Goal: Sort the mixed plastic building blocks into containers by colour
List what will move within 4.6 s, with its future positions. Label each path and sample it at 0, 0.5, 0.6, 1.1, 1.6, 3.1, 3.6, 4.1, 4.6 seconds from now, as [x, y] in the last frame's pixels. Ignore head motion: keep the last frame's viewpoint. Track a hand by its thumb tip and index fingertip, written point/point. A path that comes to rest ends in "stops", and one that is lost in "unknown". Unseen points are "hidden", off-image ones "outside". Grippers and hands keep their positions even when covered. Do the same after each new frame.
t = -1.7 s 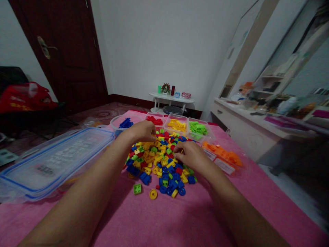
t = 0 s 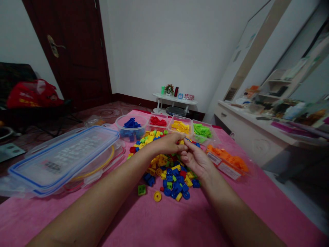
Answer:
small yellow blocks: [181, 143] [183, 131] hidden hidden hidden hidden hidden hidden hidden
left hand: [186, 148]/[189, 144] [166, 132]/[167, 129] [167, 135]/[168, 132] [169, 151]/[171, 145] [171, 152]/[174, 148] [163, 118]/[164, 122] [160, 130]/[162, 128] [159, 142]/[162, 142] [162, 139]/[164, 139]
right hand: [183, 139]/[184, 142] [178, 125]/[179, 126] [182, 118]/[184, 116] [184, 140]/[181, 137] [187, 151]/[187, 148] [179, 137]/[178, 135] [172, 153]/[160, 146] [174, 148]/[173, 144] [180, 160]/[177, 157]

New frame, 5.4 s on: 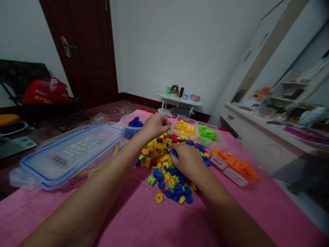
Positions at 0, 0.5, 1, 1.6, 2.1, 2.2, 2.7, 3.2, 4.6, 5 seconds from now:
handful of blue blocks: hidden hidden [183, 145] [175, 132] [173, 137] [158, 117] hidden hidden hidden hidden
small red blocks: hidden hidden hidden hidden hidden hidden hidden hidden [178, 142] [170, 121]
left hand: [170, 128]/[169, 129] [175, 131]/[174, 127] [188, 136]/[185, 143] [177, 127]/[178, 130] [182, 130]/[181, 132] [168, 118]/[167, 120] [172, 131]/[174, 130] [175, 145]/[181, 145] [183, 134]/[186, 142] [175, 111]/[174, 116]
right hand: [173, 153]/[171, 148] [163, 177]/[158, 172] [184, 148]/[178, 141] [188, 139]/[188, 137] [186, 136]/[186, 131] [187, 135]/[186, 131] [184, 151]/[178, 148] [188, 158]/[184, 158] [190, 134]/[186, 127] [196, 131]/[193, 128]

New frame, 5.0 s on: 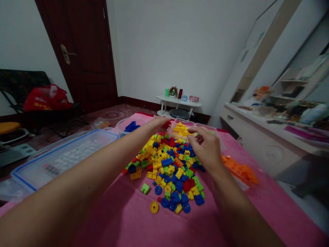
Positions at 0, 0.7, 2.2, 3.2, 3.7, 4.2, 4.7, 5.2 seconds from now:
right hand: [191, 136]/[187, 132] [183, 151]/[180, 142] [174, 147]/[173, 145] [197, 133]/[192, 137] [195, 133]/[191, 139] [187, 134]/[183, 134] [187, 142]/[187, 138] [176, 144]/[175, 143]

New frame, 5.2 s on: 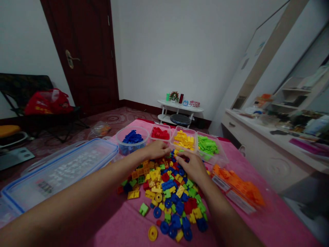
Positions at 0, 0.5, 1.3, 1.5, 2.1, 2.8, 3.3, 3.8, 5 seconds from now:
left hand: [172, 150]/[167, 155] [166, 154]/[167, 157] [163, 148]/[159, 149] [168, 153]/[166, 150] [161, 225]/[172, 184] [193, 225]/[203, 207] [193, 226]/[202, 205] [191, 225]/[201, 206] [185, 200]/[189, 186]
right hand: [177, 157]/[176, 155] [174, 161]/[169, 156] [189, 162]/[184, 160] [188, 162]/[187, 156] [192, 163]/[187, 159] [208, 179]/[209, 166] [200, 164]/[195, 160] [202, 160]/[201, 156] [190, 219]/[194, 187]

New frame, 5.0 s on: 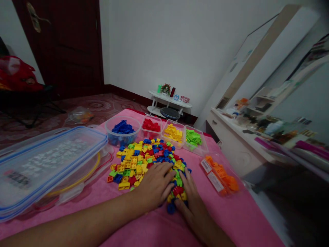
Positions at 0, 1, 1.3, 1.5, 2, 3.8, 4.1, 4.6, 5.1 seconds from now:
clear tub of orange blocks: [220, 176] [208, 167] [202, 163] [202, 165] [209, 166] stops
left hand: [174, 185]/[178, 174] [172, 188]/[175, 176] [173, 188]/[174, 176] [174, 191]/[177, 173] [170, 153]/[173, 164] unknown
right hand: [176, 200]/[181, 174] [207, 172]/[204, 165] [201, 175]/[198, 167] [195, 167]/[194, 159] [161, 154]/[156, 149] [181, 138]/[181, 132] [178, 142]/[176, 138] [175, 163]/[172, 158] [172, 157]/[169, 156]

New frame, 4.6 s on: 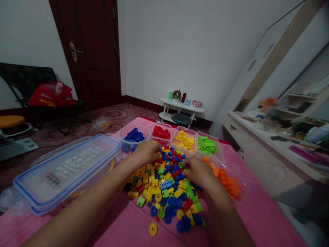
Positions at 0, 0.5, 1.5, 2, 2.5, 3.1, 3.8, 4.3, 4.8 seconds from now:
blue block: hidden hidden hidden hidden hidden hidden hidden [152, 136] [171, 153]
left hand: [157, 156]/[161, 153] [147, 160]/[154, 156] [172, 153]/[176, 152] unknown
right hand: [185, 173]/[181, 167] [182, 166]/[178, 165] [179, 161]/[178, 158] [173, 157]/[176, 147] [176, 156]/[175, 152] [166, 166]/[163, 160] [174, 153]/[174, 148] [168, 165]/[164, 153] [173, 156]/[173, 147]

